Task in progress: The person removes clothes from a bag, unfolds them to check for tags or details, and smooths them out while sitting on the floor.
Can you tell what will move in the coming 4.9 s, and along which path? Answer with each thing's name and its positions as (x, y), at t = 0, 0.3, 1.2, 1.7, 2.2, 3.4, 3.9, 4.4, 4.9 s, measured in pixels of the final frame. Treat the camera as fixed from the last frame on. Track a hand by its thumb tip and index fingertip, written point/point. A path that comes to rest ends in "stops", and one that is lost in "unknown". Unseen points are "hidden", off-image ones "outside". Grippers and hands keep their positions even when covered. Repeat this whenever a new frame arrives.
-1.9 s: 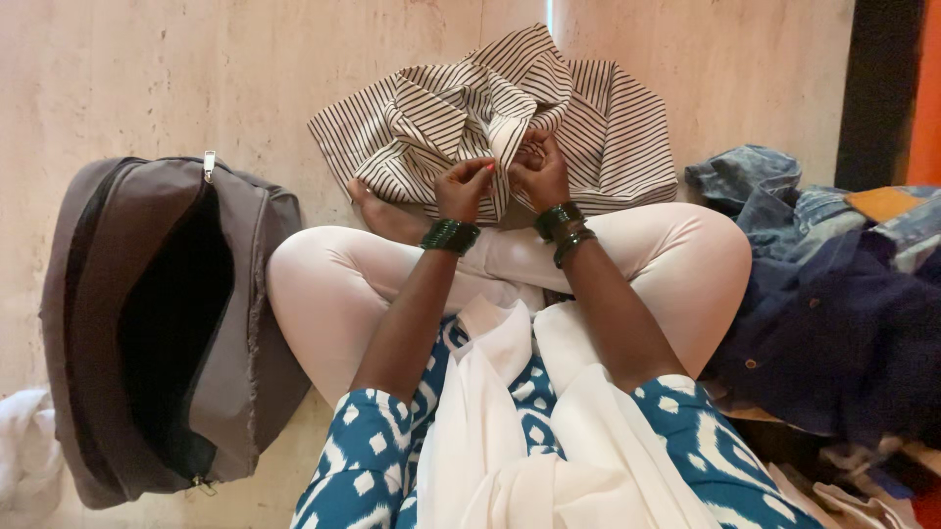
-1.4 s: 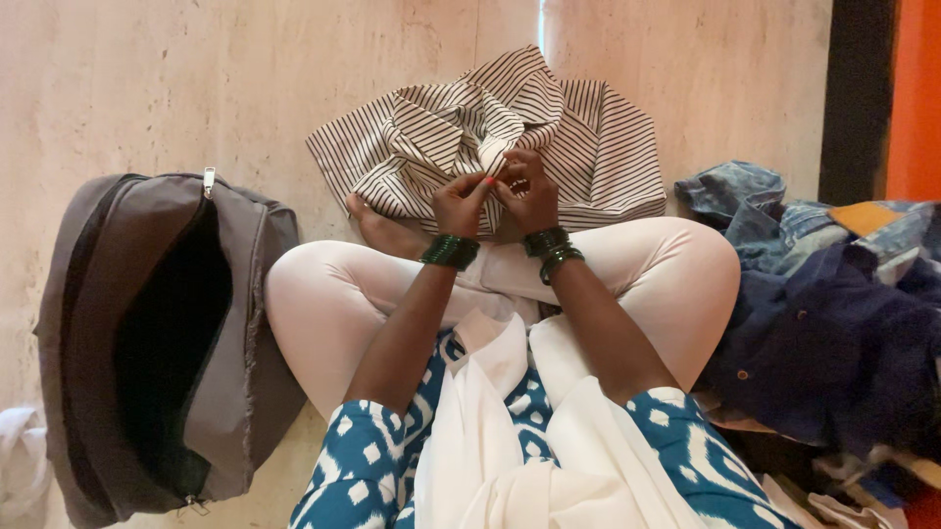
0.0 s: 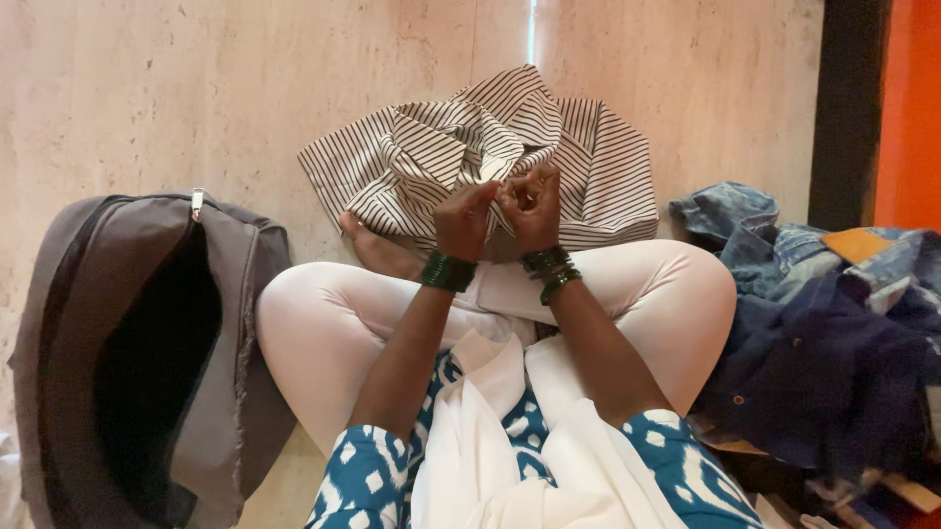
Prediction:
black-and-white striped shirt: (482, 154) (478, 156) (489, 153) (492, 154) (492, 150) (503, 148) (499, 146) (496, 143) (492, 147)
left hand: (491, 193)/(492, 181) (498, 194)/(500, 179) (499, 203)/(510, 188) (497, 204)/(501, 203) (505, 203)/(502, 198) (503, 192)/(503, 184) stops
right hand: (502, 193)/(527, 177) (526, 180)/(538, 167) (520, 217)/(537, 206) (524, 212)/(536, 203) (514, 196)/(528, 186) (511, 194)/(518, 188) (507, 196)/(514, 189) (512, 188)/(508, 190) (501, 195)/(513, 192)

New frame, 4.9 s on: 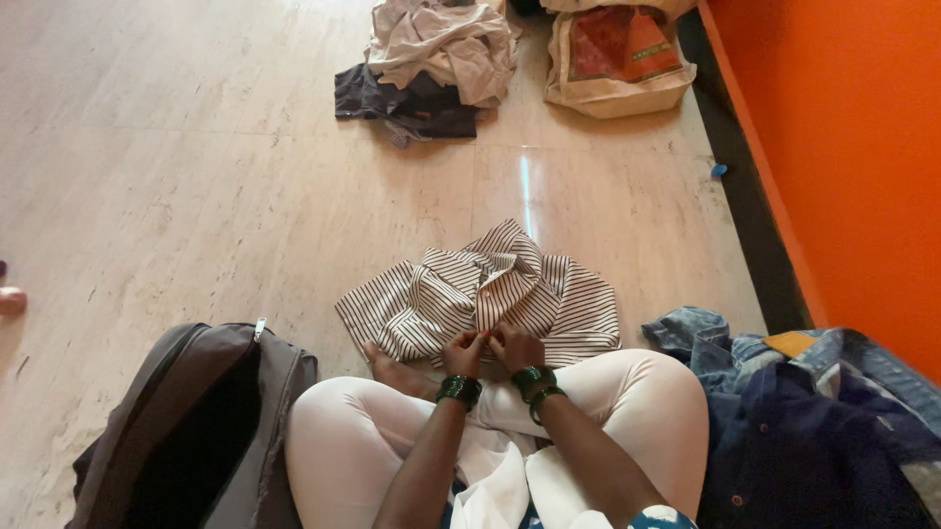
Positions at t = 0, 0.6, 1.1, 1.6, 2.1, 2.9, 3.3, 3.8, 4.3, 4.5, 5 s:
left hand: (487, 329)/(485, 329) (484, 326)/(481, 324) (481, 327)/(477, 317) (471, 334)/(461, 318) (472, 332)/(471, 318) (489, 325)/(485, 325) (508, 340)/(507, 341) (531, 325)/(525, 318) (514, 336)/(502, 325) (485, 329)/(485, 324) (483, 334)/(481, 327)
right hand: (490, 336)/(499, 333) (496, 323)/(497, 321) (501, 317)/(499, 318) (511, 311)/(512, 310) (477, 338)/(492, 316) (530, 322)/(542, 321) (520, 328)/(519, 330) (533, 319)/(529, 321) (522, 335)/(521, 327) (527, 319)/(538, 325) (536, 312)/(534, 311)

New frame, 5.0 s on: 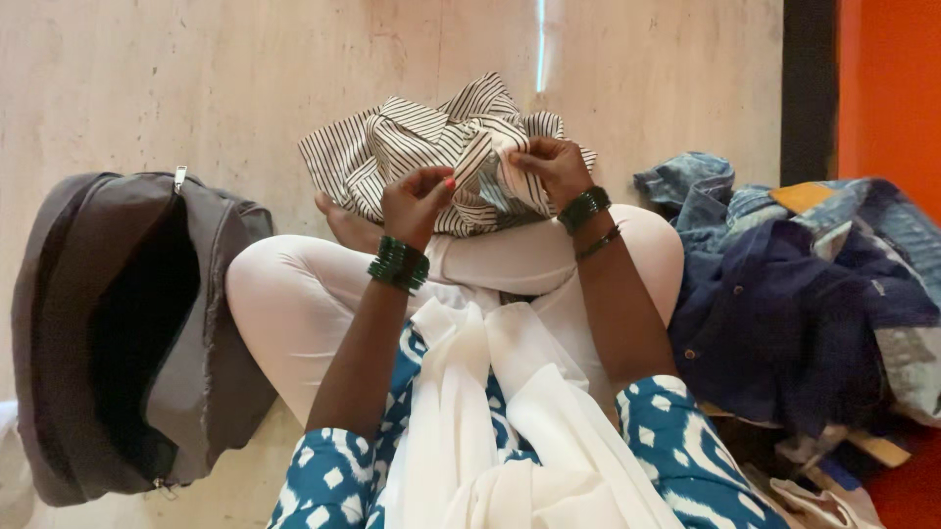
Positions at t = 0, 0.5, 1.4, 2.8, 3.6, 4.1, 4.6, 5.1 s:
black-and-white striped shirt: (445, 151) (452, 159) (457, 167) (436, 160) (437, 157) (435, 156) (449, 158) (446, 154)
left hand: (449, 184)/(449, 175) (445, 190)/(446, 184) (450, 209)/(452, 204) (514, 166)/(514, 164) (509, 157)/(510, 154) (516, 162)/(514, 158) (510, 163)/(509, 162) (506, 164)/(508, 164)
right hand: (516, 159)/(515, 157) (565, 172)/(566, 161) (583, 150)/(572, 153) (537, 167)/(534, 167) (533, 168)/(532, 157) (530, 166)/(530, 158) (522, 162)/(523, 158) (519, 169)/(522, 160)

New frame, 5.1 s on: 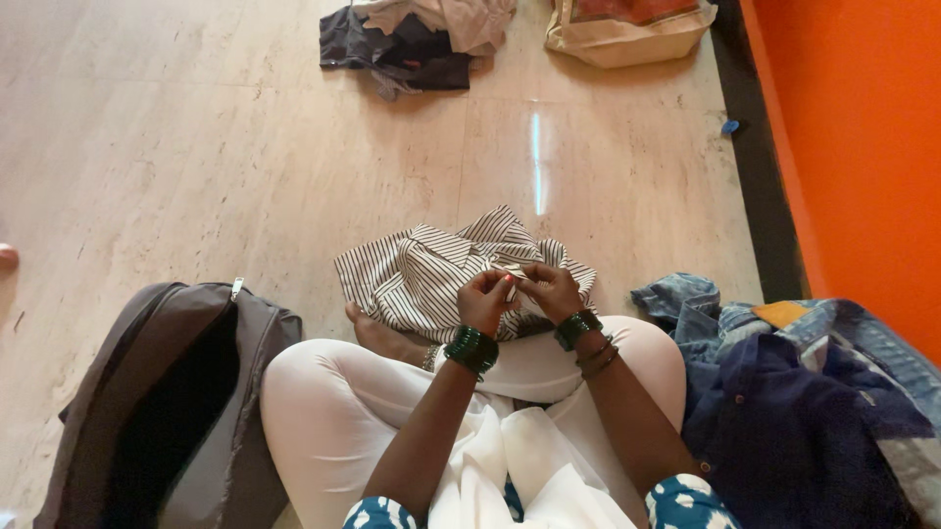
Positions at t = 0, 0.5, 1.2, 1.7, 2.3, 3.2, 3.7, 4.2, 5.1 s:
left hand: (508, 278)/(510, 277) (509, 276)/(507, 276) (505, 277)/(504, 274) (506, 276)/(506, 275) (504, 273)/(503, 274) (474, 259)/(482, 266) (467, 276)/(474, 253) (467, 281)/(475, 257) (483, 283)/(475, 259)
right hand: (520, 281)/(522, 275) (518, 280)/(520, 269) (518, 279)/(517, 274) (511, 283)/(520, 279) (524, 270)/(519, 270) (516, 277)/(519, 270) (527, 284)/(525, 270) (554, 265)/(547, 260) (522, 291)/(532, 289)

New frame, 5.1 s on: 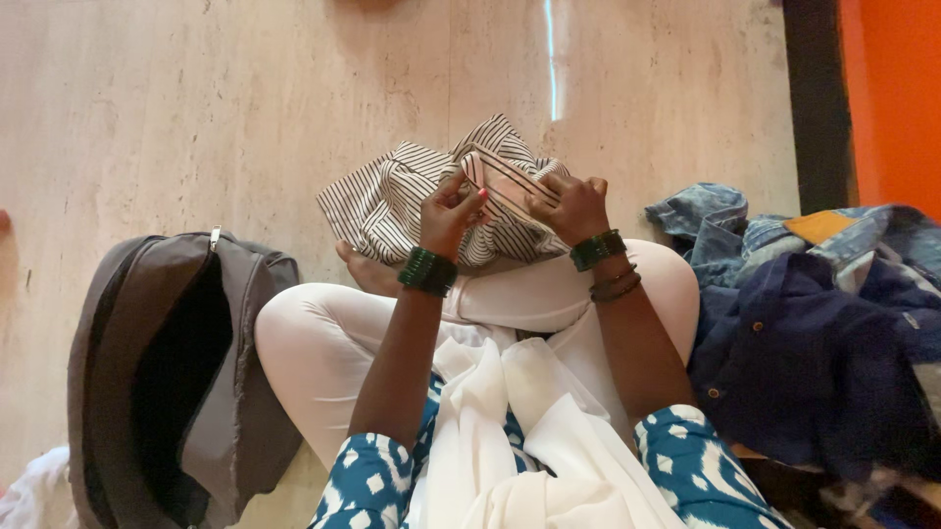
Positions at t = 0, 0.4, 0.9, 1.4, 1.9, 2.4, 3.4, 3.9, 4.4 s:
black-and-white striped shirt: (441, 184) (443, 188) (447, 188) (444, 189) (436, 192) (426, 194) (433, 206) (432, 208) (450, 205)
left hand: (481, 193)/(470, 164) (494, 196)/(490, 174) (500, 200)/(493, 178) (494, 196)/(477, 175) (494, 196)/(475, 187) (509, 190)/(497, 184) (503, 188)/(494, 187) (508, 192)/(491, 181) (517, 190)/(512, 182)
right hand: (524, 200)/(537, 196) (518, 193)/(524, 189) (511, 195)/(517, 187) (509, 197)/(513, 191) (514, 199)/(511, 193) (505, 187)/(514, 180) (522, 192)/(521, 183) (527, 182)/(520, 184) (515, 198)/(512, 172)

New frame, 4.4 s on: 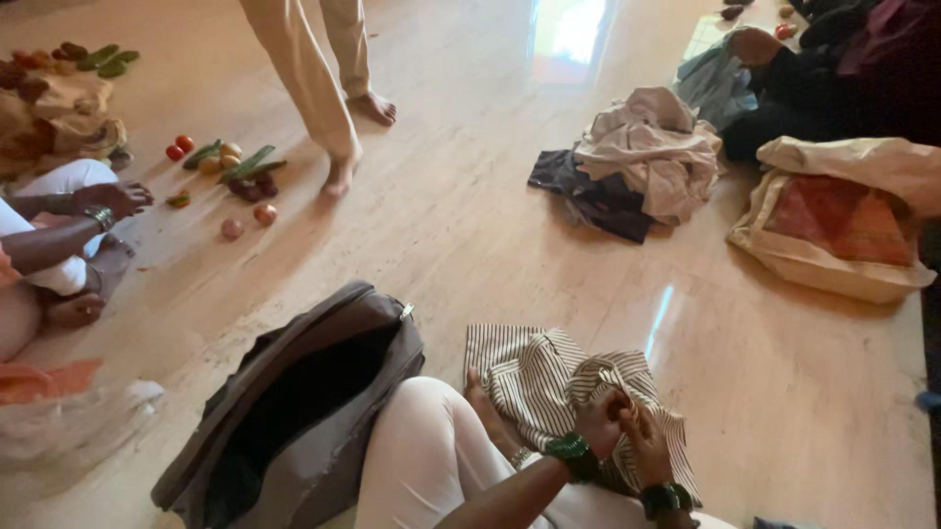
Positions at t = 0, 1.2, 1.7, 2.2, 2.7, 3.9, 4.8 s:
black-and-white striped shirt: (565, 389) (586, 388) (587, 379) (596, 384) (583, 358) (584, 365) (576, 362)
left hand: (629, 410)/(626, 401) (597, 353)/(583, 334) (601, 410)/(597, 404) (585, 374)/(582, 353) (598, 394)/(591, 367) (555, 372)/(565, 360) (585, 398)/(570, 396)
right hand: (626, 415)/(629, 394) (693, 404)/(701, 403) (733, 415)/(732, 400) (726, 412)/(723, 401) (714, 414)/(714, 401) (715, 405)/(712, 410) (657, 408)/(668, 411)

